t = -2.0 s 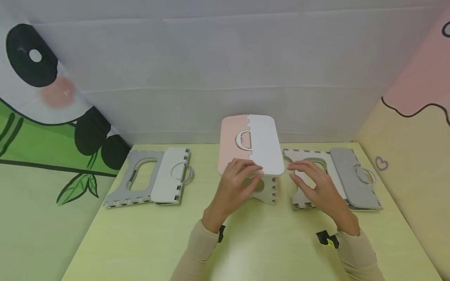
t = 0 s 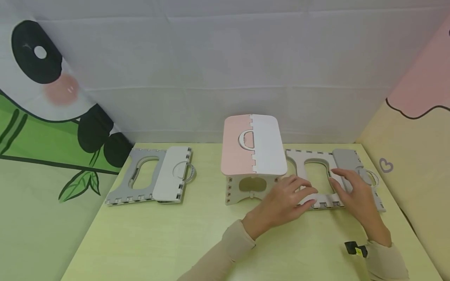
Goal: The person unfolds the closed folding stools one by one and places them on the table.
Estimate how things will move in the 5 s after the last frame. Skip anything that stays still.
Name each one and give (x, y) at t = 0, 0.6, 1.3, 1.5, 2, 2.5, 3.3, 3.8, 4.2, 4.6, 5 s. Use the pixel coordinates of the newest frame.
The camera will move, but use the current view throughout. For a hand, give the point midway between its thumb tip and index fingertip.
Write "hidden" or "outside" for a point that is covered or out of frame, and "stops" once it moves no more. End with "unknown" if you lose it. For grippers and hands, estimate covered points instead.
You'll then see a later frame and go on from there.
left hand: (308, 196) (310, 199) (313, 202) (314, 202) (316, 204) (317, 204) (320, 205) (321, 204) (320, 203) (318, 199) (318, 199)
right hand: (325, 177) (334, 176) (343, 176) (345, 176) (354, 178) (362, 179) (370, 180) stops

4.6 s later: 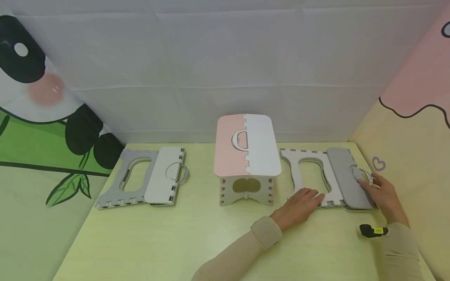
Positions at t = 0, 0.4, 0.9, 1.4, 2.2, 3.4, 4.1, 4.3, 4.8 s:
gray and pale pink folding stool: (330, 178) (330, 178) (330, 178) (330, 178) (331, 179) (336, 175) (339, 171) stops
right hand: (360, 176) (362, 176) (362, 178) (360, 178) (363, 178) (377, 167) (381, 158) (382, 155) (380, 152)

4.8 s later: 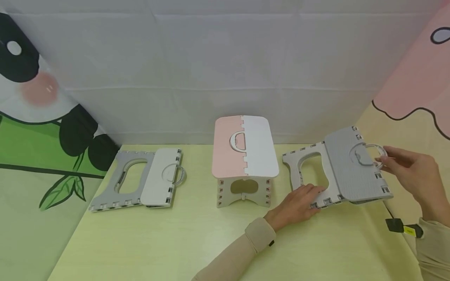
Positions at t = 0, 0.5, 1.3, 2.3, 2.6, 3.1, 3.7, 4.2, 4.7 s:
gray and pale pink folding stool: (335, 169) (336, 168) (339, 168) (340, 168) stops
right hand: (373, 153) (373, 150) (377, 149) (379, 148) (379, 148) (377, 147) (375, 146) (373, 146) (369, 144)

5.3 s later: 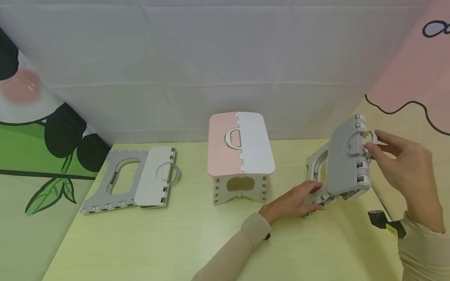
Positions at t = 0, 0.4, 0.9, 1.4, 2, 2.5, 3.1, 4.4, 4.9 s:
right hand: (365, 136) (361, 137) (356, 135) (350, 137) (351, 151) (347, 168) (340, 179) (323, 197) (317, 200)

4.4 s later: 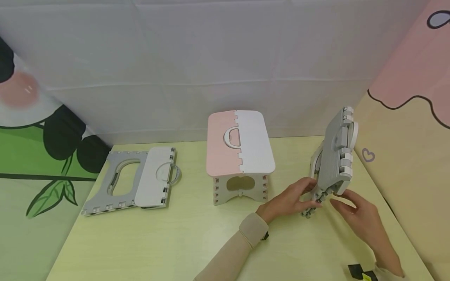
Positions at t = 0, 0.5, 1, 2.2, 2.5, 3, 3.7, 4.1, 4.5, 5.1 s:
right hand: (325, 196) (318, 199) (314, 199) (315, 196) (315, 197) (318, 197) (320, 199) (322, 199) (324, 200) (327, 203)

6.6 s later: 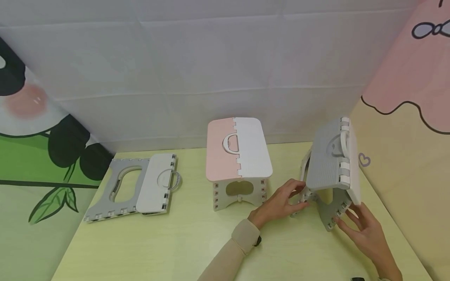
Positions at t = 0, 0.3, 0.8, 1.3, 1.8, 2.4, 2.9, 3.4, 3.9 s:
right hand: (334, 208) (335, 208) (337, 208) (339, 208) (340, 208) (341, 209) stops

